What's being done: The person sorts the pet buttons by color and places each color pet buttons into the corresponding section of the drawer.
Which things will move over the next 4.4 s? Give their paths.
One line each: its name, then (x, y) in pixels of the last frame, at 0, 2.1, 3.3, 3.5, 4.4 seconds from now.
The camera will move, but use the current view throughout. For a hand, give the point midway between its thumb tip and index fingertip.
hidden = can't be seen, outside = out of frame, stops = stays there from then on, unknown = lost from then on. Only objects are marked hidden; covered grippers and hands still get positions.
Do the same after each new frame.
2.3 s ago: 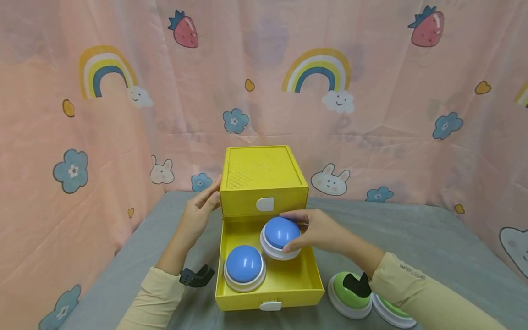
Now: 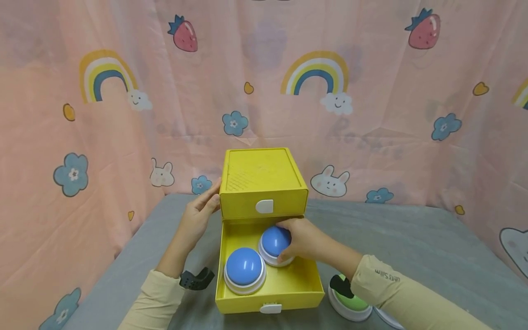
yellow middle drawer: (269, 298) (269, 298) (268, 292) (268, 289) (266, 271)
right hand: (283, 242) (277, 322) (276, 302) (276, 297) (275, 277)

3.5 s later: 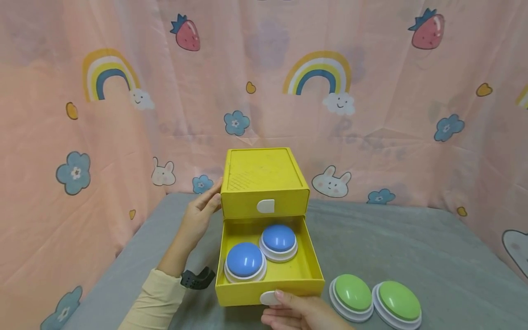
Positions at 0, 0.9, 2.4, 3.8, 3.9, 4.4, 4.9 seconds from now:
yellow middle drawer: (269, 289) (267, 271) (266, 240) (264, 228) stops
right hand: (277, 297) (276, 277) (274, 239) (274, 227) (274, 227) (273, 229) (278, 246)

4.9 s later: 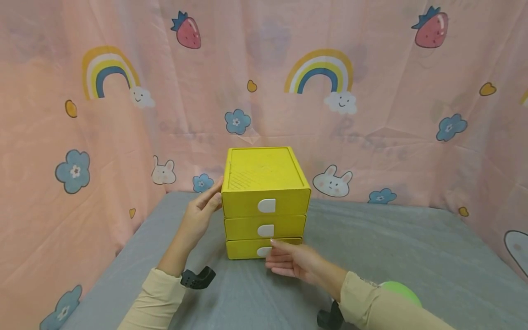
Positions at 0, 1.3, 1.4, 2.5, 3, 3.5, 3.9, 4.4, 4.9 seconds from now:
yellow bottom drawer: (261, 249) (262, 249) (262, 249) (266, 280) (267, 294) (268, 309) (269, 316) (271, 320) (271, 321)
right hand: (278, 246) (273, 250) (273, 250) (274, 285) (275, 301) (275, 318) (271, 320) (276, 326) (303, 325)

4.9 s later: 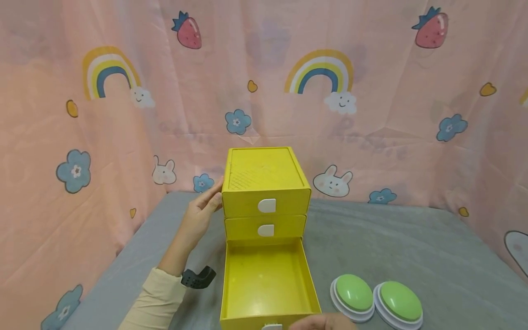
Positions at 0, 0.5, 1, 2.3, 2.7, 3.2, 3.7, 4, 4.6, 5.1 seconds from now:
green pet button: (353, 296) (353, 296) (353, 296) (352, 296) (345, 289) (322, 263) (285, 269) (270, 275) (254, 287) (246, 293)
right hand: (303, 325) (339, 284) (359, 271) (355, 288) (349, 277) (330, 252) (294, 260) (278, 267) (262, 282) (253, 288)

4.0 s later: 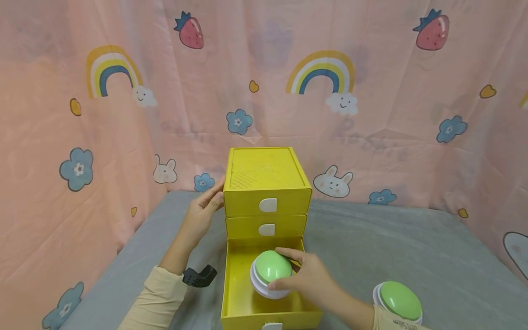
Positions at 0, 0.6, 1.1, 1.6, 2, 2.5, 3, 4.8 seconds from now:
green pet button: (271, 273) (256, 286) (248, 292) (245, 295) (245, 296) stops
right hand: (279, 266) (262, 281) (254, 287) (251, 289) (252, 291) (278, 280) (342, 271) (401, 294)

